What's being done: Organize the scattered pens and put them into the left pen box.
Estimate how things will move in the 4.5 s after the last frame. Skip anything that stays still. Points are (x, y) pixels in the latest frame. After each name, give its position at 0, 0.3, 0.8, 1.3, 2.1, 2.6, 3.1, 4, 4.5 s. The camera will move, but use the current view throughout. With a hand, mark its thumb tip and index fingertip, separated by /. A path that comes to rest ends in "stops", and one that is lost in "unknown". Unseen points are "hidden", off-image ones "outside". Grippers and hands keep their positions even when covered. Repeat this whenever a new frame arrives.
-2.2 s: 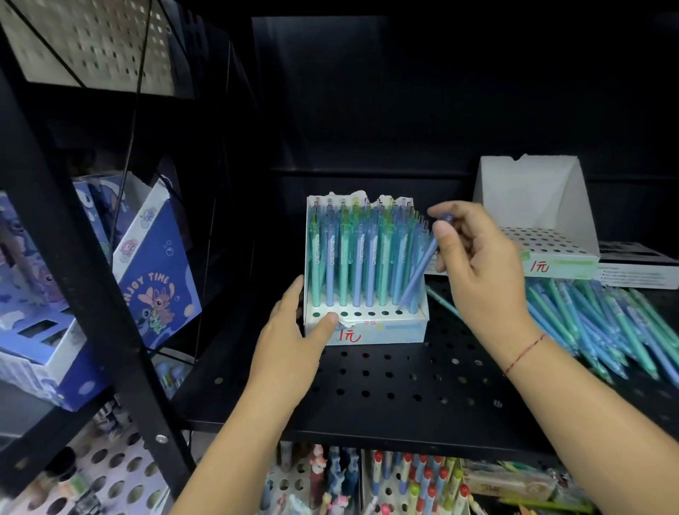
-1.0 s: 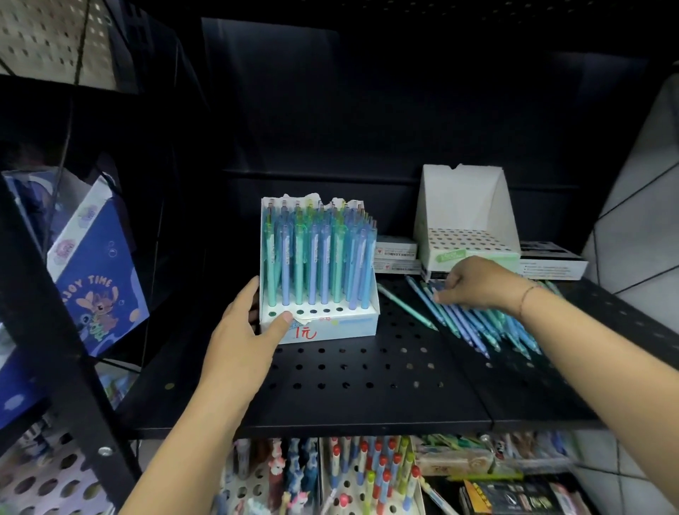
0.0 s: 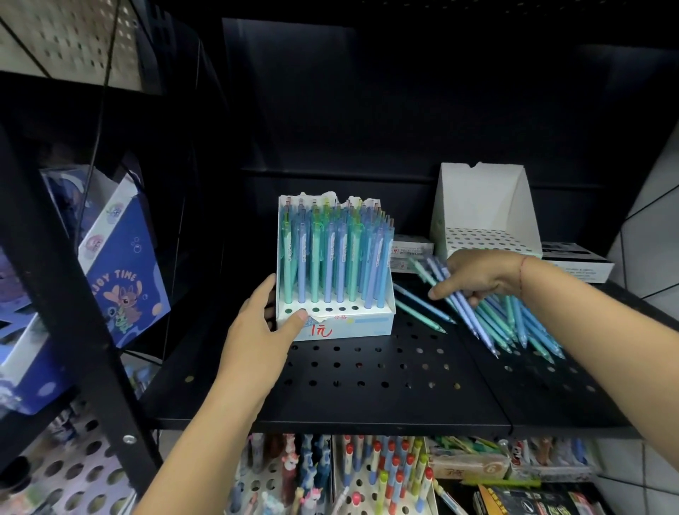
bunch of periwinkle and green pens: (458, 302) (466, 248) (483, 263) (369, 287) (286, 260) (293, 261) (311, 266) (284, 265) (295, 267)
periwinkle pen: hidden hidden hidden hidden (376, 256) (361, 264) (363, 267) (366, 272) (366, 272)
periwinkle pen: hidden hidden hidden hidden hidden hidden (326, 264) (354, 263) (355, 269)
left hand: (303, 310)/(278, 268) (304, 309)/(276, 268) (298, 290)/(266, 247) (362, 315)/(378, 340) (286, 296)/(308, 310) (289, 299)/(314, 310) (305, 304)/(329, 318) (287, 298)/(314, 301) (296, 301)/(323, 304)
right hand: (426, 297)/(443, 287) (442, 241)/(454, 251) (454, 261)/(460, 280) (332, 297)/(349, 288) (369, 229)/(380, 192) (352, 247)/(363, 210) (335, 237)/(334, 205) (353, 241)/(359, 210) (354, 237)/(351, 207)

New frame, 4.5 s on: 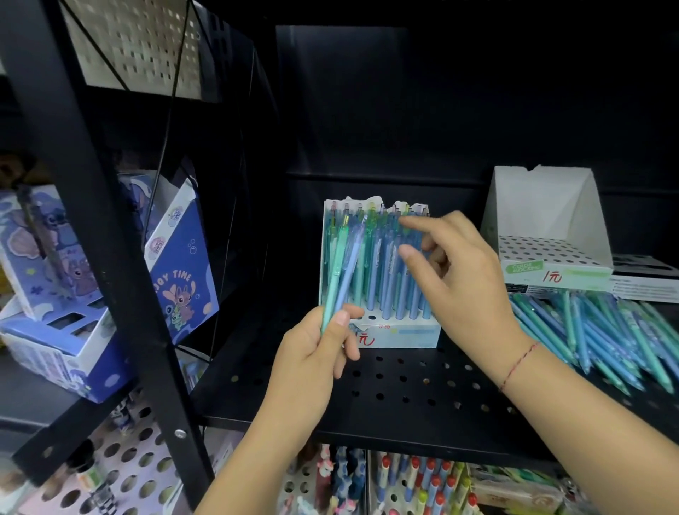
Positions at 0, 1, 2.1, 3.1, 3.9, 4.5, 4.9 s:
bunch of periwinkle and green pens: (342, 274) (307, 268) hidden hidden hidden hidden hidden
green pen: hidden hidden (387, 257) (362, 269) stops
bunch of green and light blue pens: hidden hidden hidden hidden (511, 324) (512, 323) (499, 275)
left hand: (342, 308)/(369, 313) (322, 305)/(347, 290) (324, 306)/(302, 267) (342, 322)/(321, 270) (341, 326)/(321, 274) stops
right hand: (404, 245)/(401, 214) (393, 242)/(405, 207) (397, 215)/(403, 186) (368, 244)/(365, 200) (486, 330)/(511, 316) (480, 337)/(500, 321) (475, 276)/(489, 282)

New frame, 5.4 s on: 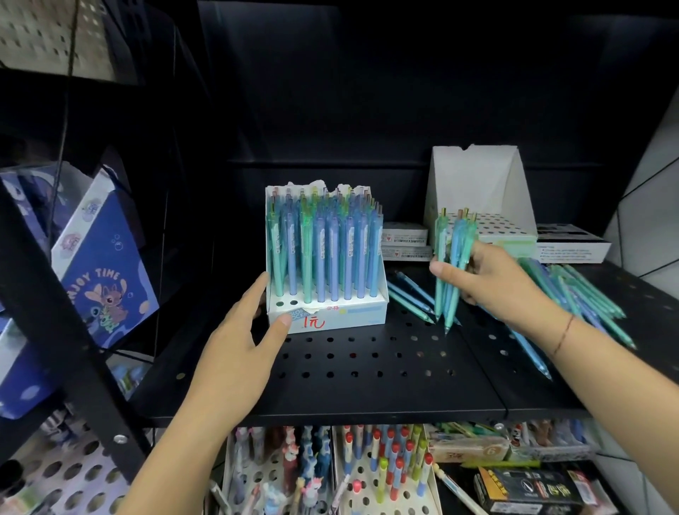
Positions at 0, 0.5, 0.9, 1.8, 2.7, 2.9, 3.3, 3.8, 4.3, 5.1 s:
bunch of green and light blue pens: (452, 268) (452, 266) (442, 263) (258, 257) (228, 262) (236, 263) hidden hidden hidden hidden
green pen: hidden hidden hidden (301, 255) (288, 257) stops
light blue pen: hidden hidden hidden hidden hidden hidden (240, 243) (250, 253) (250, 262) (269, 250)
mint green pen: hidden hidden hidden hidden hidden hidden (228, 266) (227, 277) (245, 278) (288, 270)
left hand: (287, 313)/(265, 263) (286, 313)/(266, 265) (284, 310)/(267, 265) (264, 297)/(291, 311) (234, 300)/(263, 307) (239, 301)/(267, 307) (236, 302)/(265, 301) (245, 301)/(260, 306) (272, 304)/(276, 295) (303, 308)/(292, 310)
right hand: (429, 264)/(434, 264) (426, 259)/(449, 270) (415, 264)/(434, 270) (296, 219)/(304, 167) (287, 227)/(277, 187) (268, 224)/(268, 195) (274, 207)/(271, 210) (273, 227)/(277, 202) (272, 243)/(263, 194) (519, 232)/(542, 224)

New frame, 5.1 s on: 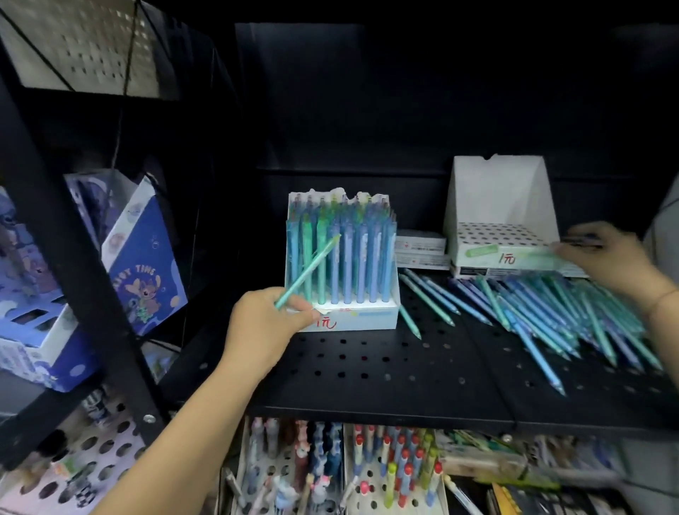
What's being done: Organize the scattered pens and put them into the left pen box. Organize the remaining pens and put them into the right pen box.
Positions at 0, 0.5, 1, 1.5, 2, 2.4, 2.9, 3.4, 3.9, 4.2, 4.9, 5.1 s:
blue-fronted pen display box: (342, 262) (327, 259) (296, 246) (279, 228) (267, 215) stops
green and white pen display box: (505, 214) (500, 215) (460, 218) (358, 295) (322, 299) (309, 298) (326, 293) (334, 289) stops
mint green pen: (307, 273) (287, 264) (261, 250) (224, 240) (241, 268) (291, 275) (258, 243) (266, 239) (258, 247) (258, 255) (287, 253) (287, 253)
left hand: (319, 310)/(308, 312) (305, 300)/(292, 307) (281, 284)/(269, 290) (256, 260)/(257, 267) (245, 308)/(272, 331) (309, 315)/(317, 309) (325, 330)/(275, 252) (328, 324)/(268, 254) (332, 329)/(269, 255) (332, 328)/(271, 255) (328, 330)/(276, 257) (328, 330)/(279, 257)
right hand: (541, 245)/(567, 237) (541, 236)/(545, 257) (526, 245)/(528, 269) (433, 301)/(450, 334) (379, 299)/(382, 287) (321, 266)/(309, 267) (289, 222)/(289, 171) (290, 223)/(291, 177) (279, 239)/(276, 192) (279, 240)/(272, 200) (469, 288)/(510, 288) (476, 293)/(509, 290)

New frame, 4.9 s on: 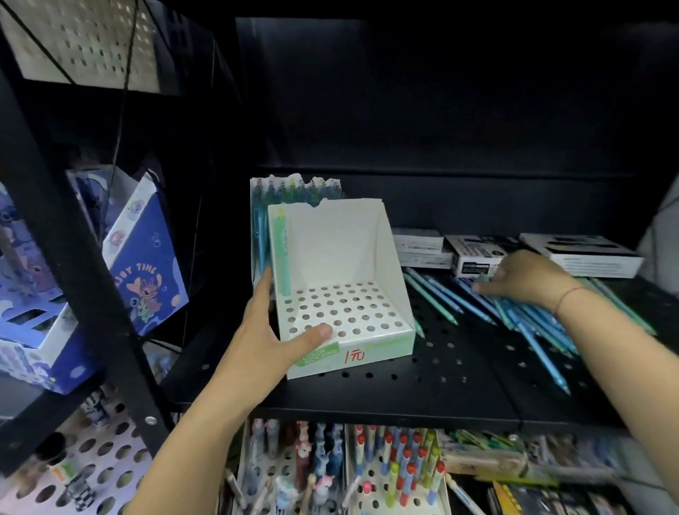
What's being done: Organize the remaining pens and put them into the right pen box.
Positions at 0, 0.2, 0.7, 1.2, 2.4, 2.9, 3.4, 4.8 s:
green and white pen display box: (338, 287) (338, 288) (338, 288) (336, 287) (364, 283) (376, 275) stops
bunch of teal and blue pens: (496, 303) (499, 305) (455, 302) (441, 304) (462, 253) (351, 227) (274, 224) (286, 243)
light blue pen: hidden hidden hidden hidden hidden hidden (349, 214) (337, 246)
left hand: (334, 329)/(279, 256) (333, 329)/(283, 256) (333, 330)/(281, 254) (332, 329)/(282, 257) (359, 316)/(307, 260) (364, 255)/(386, 260) (305, 259)/(319, 275) (297, 274)/(318, 276)
right hand: (472, 287)/(513, 287) (478, 292)/(512, 289) (433, 282)/(463, 281) (392, 297)/(428, 285) (441, 248)/(454, 258) (326, 228)/(346, 248) (328, 188)/(332, 178) (331, 233)/(333, 187)

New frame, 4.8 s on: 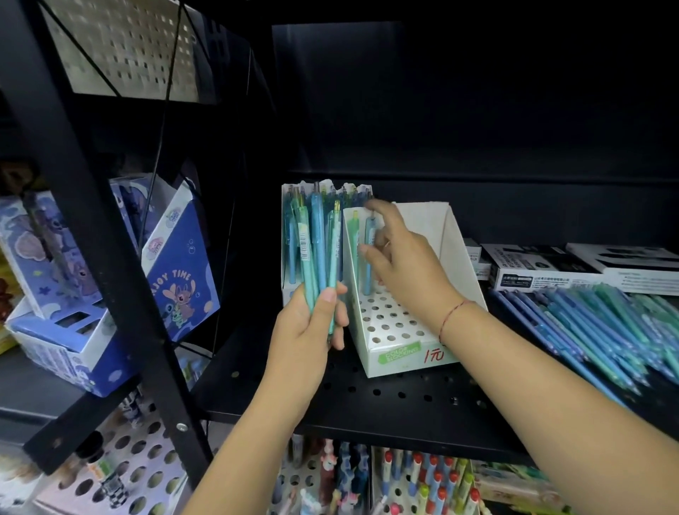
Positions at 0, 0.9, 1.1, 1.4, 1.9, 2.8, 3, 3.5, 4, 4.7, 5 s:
bunch of teal and blue pens: (317, 253) (323, 251) (315, 250) (317, 250) (329, 251) (331, 259) (330, 260) (333, 262) (347, 266) hidden hidden
mint green pen: hidden (412, 226) (395, 240) (391, 242) (378, 248) stops
light blue pen: hidden hidden hidden hidden hidden (406, 238) (409, 238) (394, 249) stops
mint green pen: hidden hidden hidden hidden hidden hidden hidden hidden (357, 256) (405, 246) (404, 250)
left hand: (328, 284)/(349, 286) (336, 288)/(365, 290) (324, 286)/(345, 280) (328, 288)/(349, 285) (338, 289)/(363, 289) (341, 292)/(363, 283) (341, 290)/(362, 284) (341, 294)/(364, 285) (356, 298)/(374, 313) (350, 297)/(371, 291) (350, 298)/(371, 292)
right hand: (362, 241)/(365, 194) (424, 194)/(432, 168) (397, 211)/(404, 181) (392, 218)/(396, 184) (383, 230)/(376, 198) (408, 207)/(416, 181) (408, 210)/(415, 181) (399, 218)/(394, 203) (362, 232)/(359, 231) (406, 210)/(403, 204) (408, 220)/(401, 207)

